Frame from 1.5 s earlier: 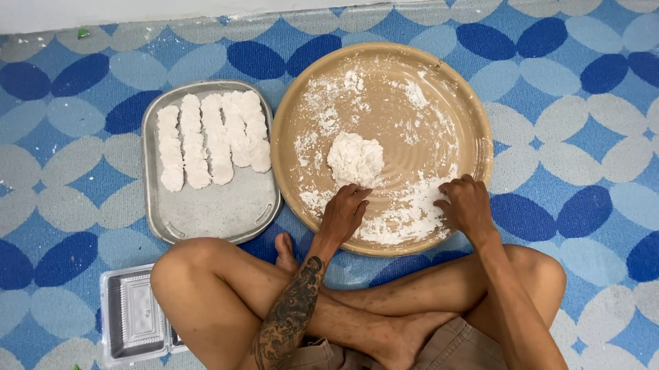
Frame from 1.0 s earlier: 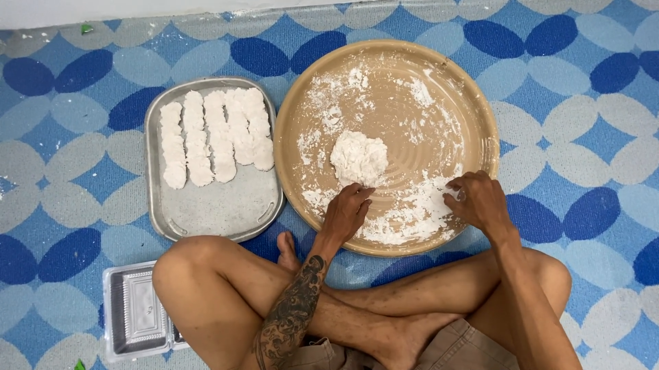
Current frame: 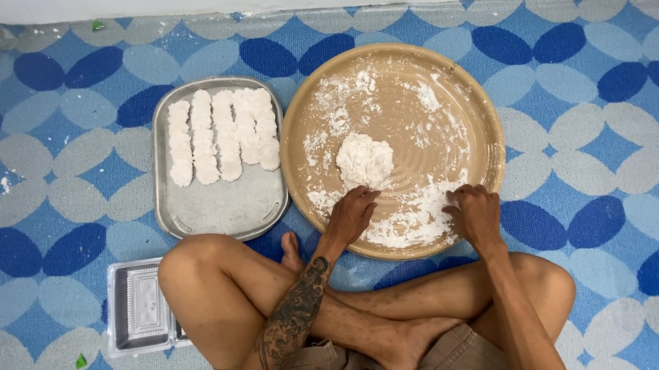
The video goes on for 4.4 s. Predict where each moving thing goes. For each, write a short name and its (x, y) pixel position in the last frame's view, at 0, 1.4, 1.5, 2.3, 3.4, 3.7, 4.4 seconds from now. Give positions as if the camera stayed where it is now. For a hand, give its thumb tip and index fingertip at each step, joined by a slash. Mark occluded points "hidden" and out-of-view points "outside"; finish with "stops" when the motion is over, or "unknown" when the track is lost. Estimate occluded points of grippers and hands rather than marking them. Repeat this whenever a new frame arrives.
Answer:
small white dough disc: (453, 197) (391, 197) (394, 195) (392, 200) (390, 201) (388, 197) (374, 190)
left hand: (373, 204)/(379, 196) (385, 198)/(385, 197) (387, 197)/(387, 195) (387, 202)/(390, 194) (387, 198)/(387, 194) (385, 194)/(384, 191) (371, 189)/(371, 186)
right hand: (447, 208)/(449, 196) (386, 203)/(390, 203) (389, 201)/(393, 201) (388, 209)/(393, 204) (382, 206)/(386, 203) (386, 201)/(389, 197) (374, 198)/(383, 191)

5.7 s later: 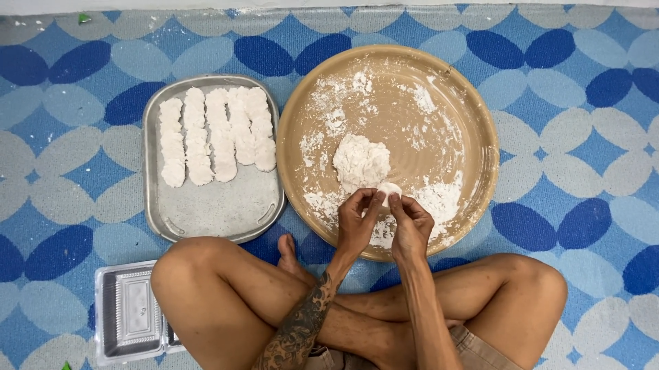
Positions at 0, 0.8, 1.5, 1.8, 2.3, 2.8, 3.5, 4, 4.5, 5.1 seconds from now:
small white dough disc: (388, 192) (384, 191) (381, 195) (384, 194) (379, 194) (383, 189) (377, 187) (375, 189) (383, 187) (386, 189)

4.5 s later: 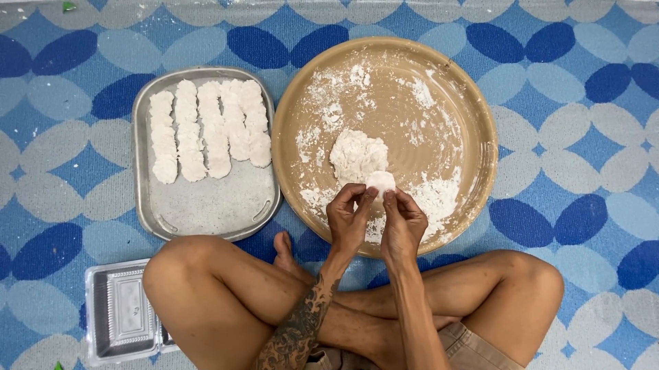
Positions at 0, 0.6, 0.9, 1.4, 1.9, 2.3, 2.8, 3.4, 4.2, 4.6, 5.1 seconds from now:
small white dough disc: (380, 184) (384, 186) (383, 187) (378, 189) (379, 194) (376, 192) (378, 190) (388, 199) stops
left hand: (378, 189)/(376, 193) (376, 189)/(374, 187) (378, 190)/(377, 185) (375, 192)/(374, 186) (391, 202)/(384, 194) (377, 192)/(376, 193) (379, 194)/(379, 193) (392, 199)/(389, 191) (382, 195)/(381, 192) (384, 200)/(384, 199) (390, 208)/(387, 206)
right hand: (388, 190)/(390, 186) (389, 190)/(392, 185) (386, 191)/(389, 186) (386, 192)/(385, 190) (391, 195)/(393, 193) (383, 194)/(386, 191) (380, 197)/(381, 194) (388, 203)/(389, 204) (384, 211)/(387, 211) (390, 209)/(391, 209) (393, 212)/(393, 215)

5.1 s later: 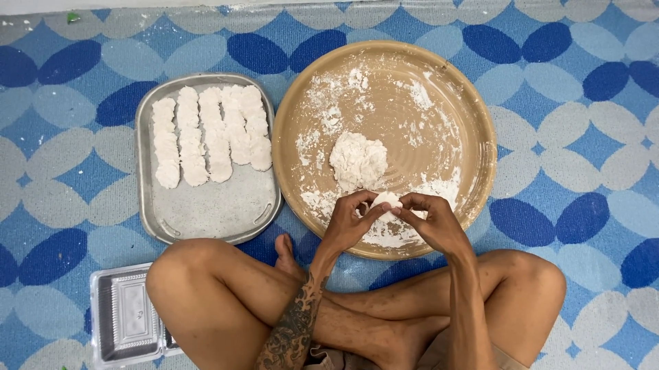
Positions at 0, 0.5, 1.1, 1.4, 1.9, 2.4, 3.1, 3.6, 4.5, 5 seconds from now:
small white dough disc: (386, 202) (389, 204) (387, 197) (385, 202) (369, 185) (262, 139) (239, 164) stops
left hand: (389, 208)/(386, 206) (391, 210)/(387, 207) (385, 208)/(376, 190) (383, 205)/(379, 194) (365, 188)/(360, 176) (260, 145)/(256, 130) (233, 160)/(230, 149) (239, 151)/(240, 143) (350, 184)/(346, 152) (355, 185)/(346, 153)
right hand: (391, 212)/(392, 214) (398, 214)/(397, 217) (389, 210)/(390, 211) (387, 210)/(389, 209) (372, 190)/(373, 189) (270, 142)/(275, 148) (249, 160)/(253, 150) (348, 135)/(352, 124) (363, 154)/(362, 134) (363, 152)/(363, 139)

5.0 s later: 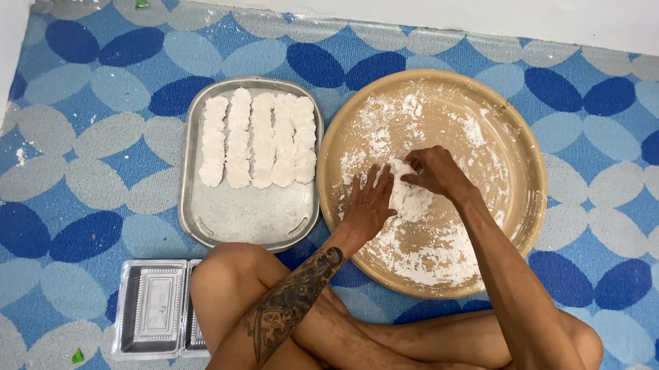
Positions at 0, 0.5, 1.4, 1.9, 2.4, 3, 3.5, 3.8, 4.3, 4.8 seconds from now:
small white dough lump: hidden (414, 173) (444, 158) (440, 223) (417, 237) (431, 236) (428, 238) (426, 240) (422, 240) (418, 241)
right hand: (406, 182)/(407, 168) (413, 181)/(415, 170) (444, 158)/(452, 154) (438, 227)/(445, 220) (419, 242)/(417, 241) (427, 245)/(432, 231) (419, 242)/(417, 235) (424, 246)/(425, 236) (410, 241)/(409, 237) (419, 249)/(419, 242)

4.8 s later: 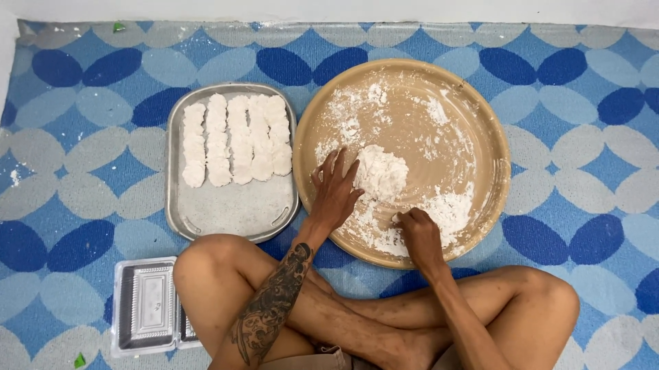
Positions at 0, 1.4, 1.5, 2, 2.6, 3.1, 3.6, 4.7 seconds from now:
small white dough lump: (396, 218) (393, 217) (390, 216) (395, 219) hidden hidden (408, 214) (426, 217)
right hand: (398, 226)/(397, 220) (394, 226)/(391, 217) (391, 228)/(390, 219) (388, 225)/(394, 216) (387, 226)/(388, 220) (389, 228)/(387, 219) (405, 222)/(408, 209) (426, 226)/(429, 212)

